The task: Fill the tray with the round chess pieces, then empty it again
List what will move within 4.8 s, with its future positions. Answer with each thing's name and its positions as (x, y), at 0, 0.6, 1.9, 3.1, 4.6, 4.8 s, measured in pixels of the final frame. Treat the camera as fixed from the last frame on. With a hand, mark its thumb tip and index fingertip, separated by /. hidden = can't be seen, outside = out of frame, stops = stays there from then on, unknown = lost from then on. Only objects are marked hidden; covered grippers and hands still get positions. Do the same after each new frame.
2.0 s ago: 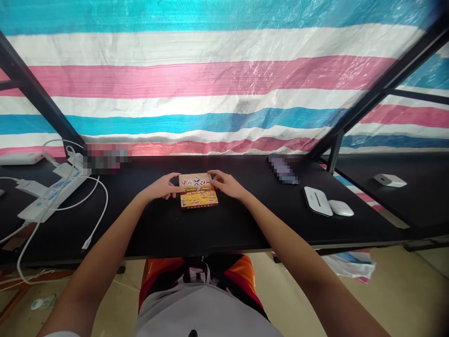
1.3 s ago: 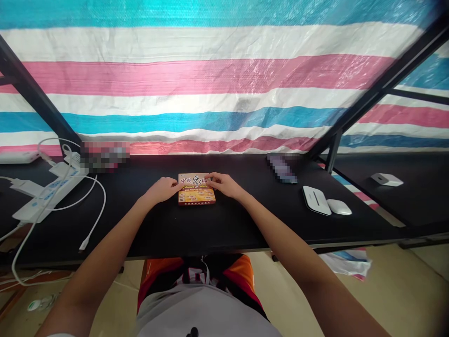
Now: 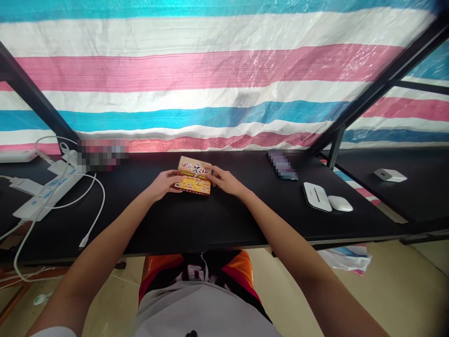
orange printed box lid: (194, 176) (195, 167) hidden (202, 173) (197, 172) (198, 186)
left hand: (185, 178)/(184, 174) (188, 181)/(188, 169) (184, 175)/(183, 177) (184, 173)/(184, 170) (183, 181)/(185, 172) (177, 172)/(185, 169)
right hand: (208, 177)/(204, 168) (194, 194)/(191, 175) (207, 170)/(204, 177) (211, 167)/(205, 170) (206, 179)/(207, 170) (209, 180)/(206, 175)

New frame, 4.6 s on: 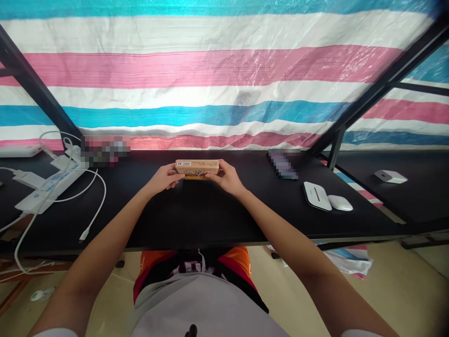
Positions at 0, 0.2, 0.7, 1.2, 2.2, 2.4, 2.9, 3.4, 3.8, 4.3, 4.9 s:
orange printed box lid: (197, 168) (198, 183) (193, 173) (187, 164) (196, 183) (201, 186) (201, 190) (201, 186) (203, 171) (207, 162) (216, 151)
white tray of chess pieces: hidden (198, 169) (193, 162) (199, 162) hidden hidden hidden (200, 191) stops
left hand: (184, 177)/(186, 169) (178, 167)/(185, 165) (184, 170)/(178, 155) (179, 163)/(187, 161) (192, 178)/(189, 173) (195, 179)/(187, 169) (188, 179)/(186, 177) (185, 169)/(183, 170) (185, 171)/(186, 166) (184, 170)/(183, 162) (185, 178)/(187, 174)
right hand: (206, 175)/(208, 167) (209, 176)/(207, 171) (216, 166)/(209, 159) (211, 162)/(205, 169) (211, 165)/(207, 176) (205, 176)/(207, 179) (206, 175)/(211, 181) (208, 169)/(212, 179) (220, 157)/(215, 161) (233, 152)/(222, 157) (223, 162)/(228, 166)

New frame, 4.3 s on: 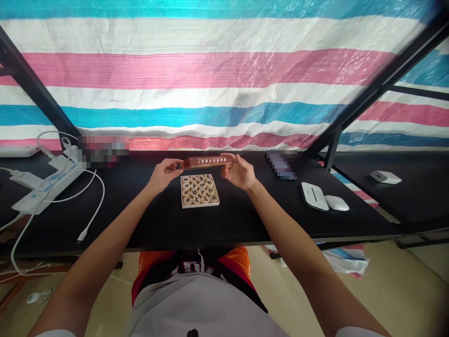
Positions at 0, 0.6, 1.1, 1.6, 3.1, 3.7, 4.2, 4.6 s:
orange printed box lid: (207, 162) (216, 152) (227, 163) (234, 164) stops
round wooden chess piece: hidden hidden hidden hidden (209, 179) (213, 169) (211, 172) (204, 168)
left hand: (183, 171)/(183, 162) (185, 178)/(186, 174) (186, 180)/(187, 177) (186, 181)/(187, 178) (188, 183)/(188, 182) (185, 180)/(186, 178) stops
right hand: (233, 152)/(221, 158) (223, 162)/(227, 167) (243, 167)/(240, 166) (212, 174)/(209, 174) (209, 180)/(204, 177) (213, 171)/(212, 171) (213, 175)/(214, 177) (215, 174)/(211, 171)

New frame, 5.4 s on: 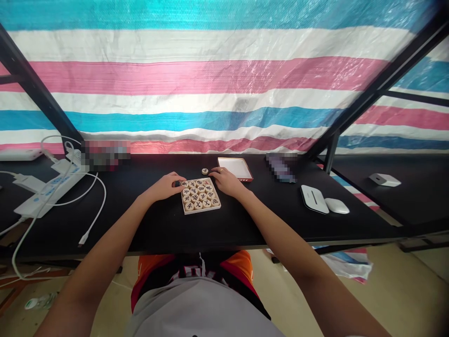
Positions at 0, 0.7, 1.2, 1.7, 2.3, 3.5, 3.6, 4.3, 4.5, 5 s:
round wooden chess piece: (184, 183) (178, 177) (189, 168) stops
left hand: (187, 187)/(187, 181) (180, 178)/(178, 172) (184, 180)/(185, 178) (190, 187)/(191, 181) (187, 184)/(191, 183) (186, 181)/(184, 178) (184, 179)/(182, 177) (178, 177)/(176, 184) (180, 177)/(183, 178) (183, 180)/(184, 182)

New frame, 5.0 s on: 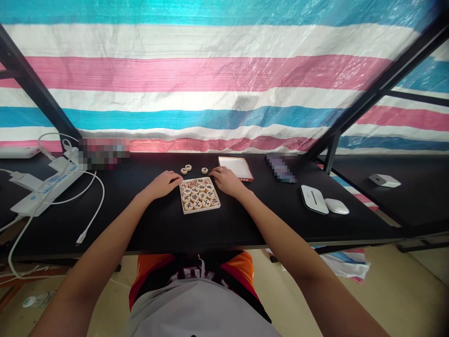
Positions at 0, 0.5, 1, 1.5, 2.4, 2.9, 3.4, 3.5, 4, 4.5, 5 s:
round wooden chess piece: hidden hidden hidden (185, 186) (179, 178) (188, 174) stops
left hand: (183, 179)/(183, 181) (182, 177)/(184, 181) (189, 192)/(191, 181) (189, 191)/(189, 187) (183, 177)/(177, 185) (184, 182)/(184, 180) (190, 190)/(191, 185) (190, 191)/(191, 185) (191, 194)/(189, 188) (194, 211)/(200, 185) (195, 202)/(197, 181)
right hand: (216, 177)/(208, 175) (218, 181)/(202, 174) (220, 180)/(204, 173) (212, 179)/(201, 178) (210, 179)/(200, 178) (210, 179)/(201, 178) (208, 182)/(201, 183) (207, 183)/(200, 182) (213, 179)/(204, 181) (212, 179)/(204, 181) (206, 181)/(201, 178)

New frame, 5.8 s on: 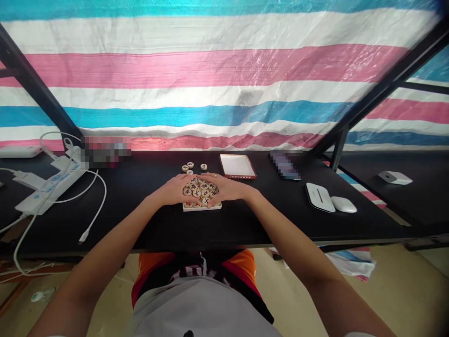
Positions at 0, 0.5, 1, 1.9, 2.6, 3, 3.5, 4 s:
left hand: (198, 203)/(197, 176) (198, 202)/(198, 176) (199, 201)/(199, 177) (193, 198)/(189, 188) (182, 174)/(180, 171) (179, 176)/(179, 169) (189, 188)/(190, 181) (182, 181)/(181, 176)
right hand: (209, 207)/(197, 176) (209, 203)/(199, 174) (207, 194)/(200, 176) (212, 173)/(204, 170) (216, 178)/(204, 173) stops

